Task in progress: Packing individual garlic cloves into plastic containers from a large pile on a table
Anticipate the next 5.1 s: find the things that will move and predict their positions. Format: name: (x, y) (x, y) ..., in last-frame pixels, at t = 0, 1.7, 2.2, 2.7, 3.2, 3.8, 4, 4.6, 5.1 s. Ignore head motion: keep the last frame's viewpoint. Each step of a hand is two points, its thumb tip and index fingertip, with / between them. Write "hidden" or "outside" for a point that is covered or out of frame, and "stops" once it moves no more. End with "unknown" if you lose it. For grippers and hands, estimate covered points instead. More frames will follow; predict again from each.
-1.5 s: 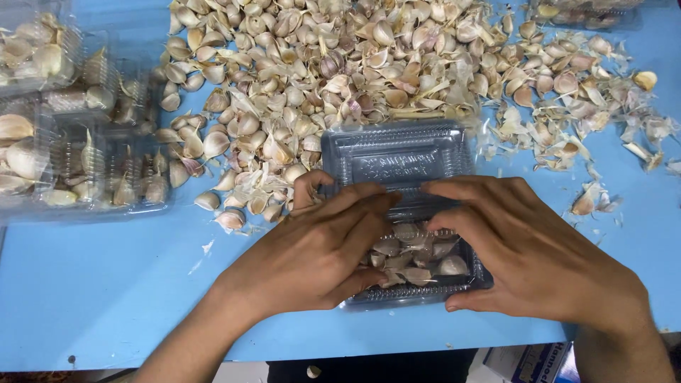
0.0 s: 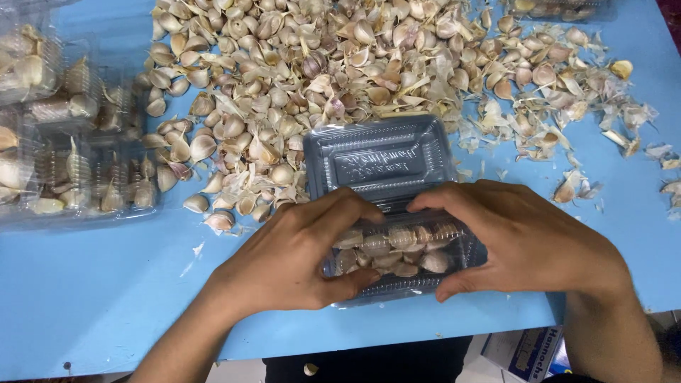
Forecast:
clear plastic clamshell filled with garlic: (396, 251) (401, 157) (404, 147) outside outside outside outside outside outside
left hand: (371, 273)/(377, 219) (365, 151)/(359, 136) (365, 143)/(360, 111) outside outside outside outside outside outside

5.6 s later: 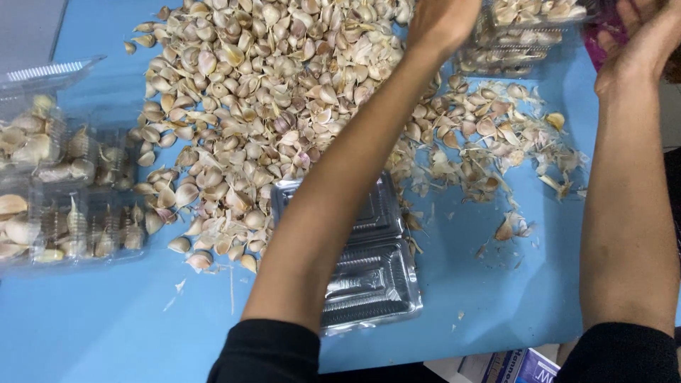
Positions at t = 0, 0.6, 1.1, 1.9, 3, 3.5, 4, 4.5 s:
garlic clove with long thin stem: hidden hidden hidden hidden hidden hidden (365, 178) (365, 203)
left hand: outside (284, 128)/(290, 119) (265, 150)/(259, 127) (215, 141)/(214, 119) (226, 156)/(222, 134) (213, 156)/(207, 133) (325, 261)/(332, 234) (305, 208)/(336, 186)
right hand: outside (492, 32)/(491, 22) (270, 86)/(263, 56) (260, 87)/(250, 65) (243, 110)/(245, 89) (264, 49)/(261, 41) (343, 184)/(338, 181) (346, 202)/(344, 182)

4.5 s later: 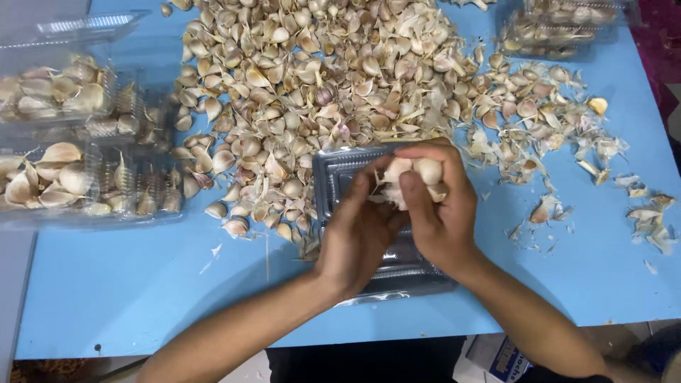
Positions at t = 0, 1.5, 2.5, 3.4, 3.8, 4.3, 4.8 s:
garlic clove with long thin stem: (428, 170) (431, 175) (411, 183) (419, 183) (398, 226) (483, 175) (546, 137)
slender curved garlic clove: hidden (448, 188) hidden (440, 207) (437, 221) hidden hidden
large round garlic clove: hidden (353, 181) (348, 181) (345, 180) (343, 188) (327, 188) (335, 191)
pointed pale garlic clove: hidden (331, 191) (326, 190) (324, 190) (322, 198) (307, 199) (316, 202)
left hand: (362, 174)/(390, 155) (376, 191)/(377, 173) (369, 186)/(371, 170) (371, 188)/(371, 173) (370, 194)/(368, 179) (353, 190)/(351, 182) (362, 197)/(359, 189)
right hand: (409, 168)/(405, 150) (416, 185)/(405, 172) (416, 190)/(393, 155) (428, 188)/(404, 172) (402, 234)/(387, 220) (377, 257)/(391, 253) (515, 138)/(522, 135)

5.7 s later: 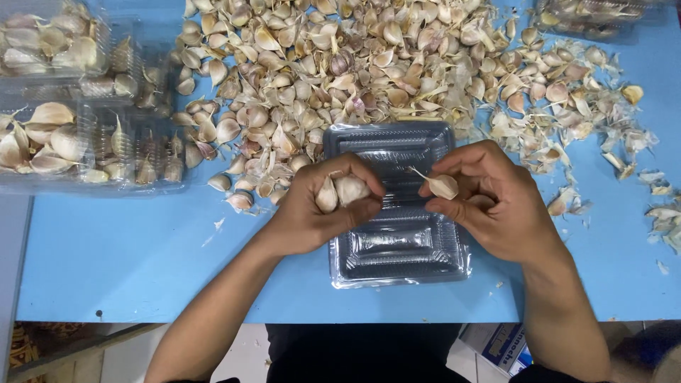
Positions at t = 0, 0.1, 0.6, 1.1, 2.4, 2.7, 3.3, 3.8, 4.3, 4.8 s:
garlic clove with long thin stem: (442, 186) (439, 193) (410, 222) (376, 249) (366, 245) stops
slender curved garlic clove: (481, 201) (481, 203) (457, 219) hidden (418, 191) (421, 190) (380, 225) (362, 224) stops
large round garlic clove: (352, 190) (357, 205) (358, 236) (340, 176) (343, 171) (347, 175) (351, 173) (361, 180) (385, 192) (480, 123)
pointed pale garlic clove: (327, 195) (332, 208) (342, 240) (315, 183) (320, 178) (324, 180) (322, 174) (326, 171) (322, 177) (318, 183)
left hand: (380, 207)/(378, 198) (387, 225)/(383, 214) (371, 256)/(381, 243) (368, 188)/(364, 175) (369, 176)/(366, 168) (373, 185)/(370, 177) (371, 180)/(370, 174) (357, 163)/(383, 166) (364, 174)/(395, 159) (322, 161)/(329, 175)
right hand: (429, 208)/(438, 172) (425, 217)/(436, 180) (413, 233)/(408, 215) (381, 249)/(366, 238) (418, 209)/(429, 168) (425, 200)/(433, 173) (383, 232)/(386, 231) (386, 215)/(393, 194) (391, 201)/(392, 171) (477, 135)/(489, 115)

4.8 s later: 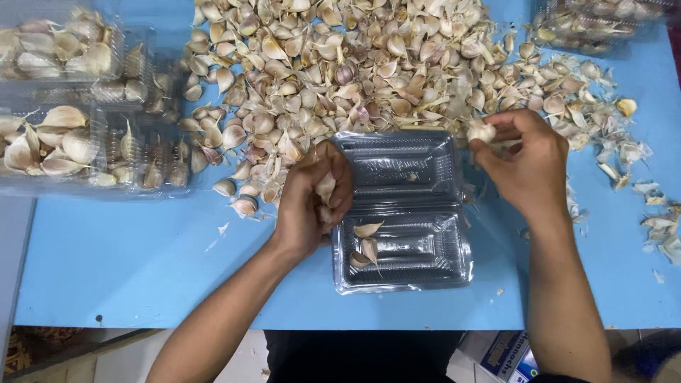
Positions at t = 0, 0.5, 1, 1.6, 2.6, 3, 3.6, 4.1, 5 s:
large round garlic clove: (481, 132) (502, 138) (481, 142) stops
pointed pale garlic clove: (325, 188) (367, 178) (388, 203) (398, 211) (386, 188) (386, 190) (397, 205) (407, 203) (387, 228)
left hand: (330, 166)/(336, 180) (386, 194)/(371, 171) (400, 217)/(390, 197) (401, 218)/(410, 200) (383, 201)/(386, 179) (387, 200)/(398, 177) (394, 217)/(398, 201) (399, 216)/(404, 189) (329, 171)/(339, 139)
right hand: (478, 144)/(489, 125) (490, 140)/(496, 122) (410, 206)/(406, 195) (415, 217)/(415, 218) (545, 122)/(548, 122) (531, 122)/(529, 113) (415, 214)/(421, 205) (434, 193)/(429, 193) (400, 218)/(400, 229)

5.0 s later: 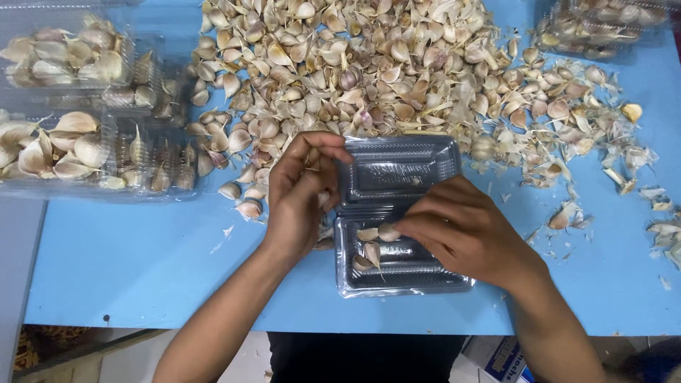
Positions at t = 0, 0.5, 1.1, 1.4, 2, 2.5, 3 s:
white teardrop garlic clove: (322, 199) (333, 186) (390, 215) (403, 213) (439, 196) (448, 192) (454, 184)
small thin-stemmed garlic clove: hidden (323, 167) (379, 197) (387, 196) (376, 201) (390, 259) (389, 252)
left hand: (331, 175)/(341, 144) (330, 186)/(337, 146) (375, 220)/(400, 176) (377, 209)/(402, 166) (373, 202)/(401, 200) (364, 257)/(421, 261) (382, 218)/(417, 205)
right hand: (402, 222)/(402, 233) (395, 221)/(393, 209) (392, 225)/(389, 210) (404, 223)/(400, 199) (446, 204)/(431, 183) (454, 200)/(441, 178) (458, 201)/(465, 153)

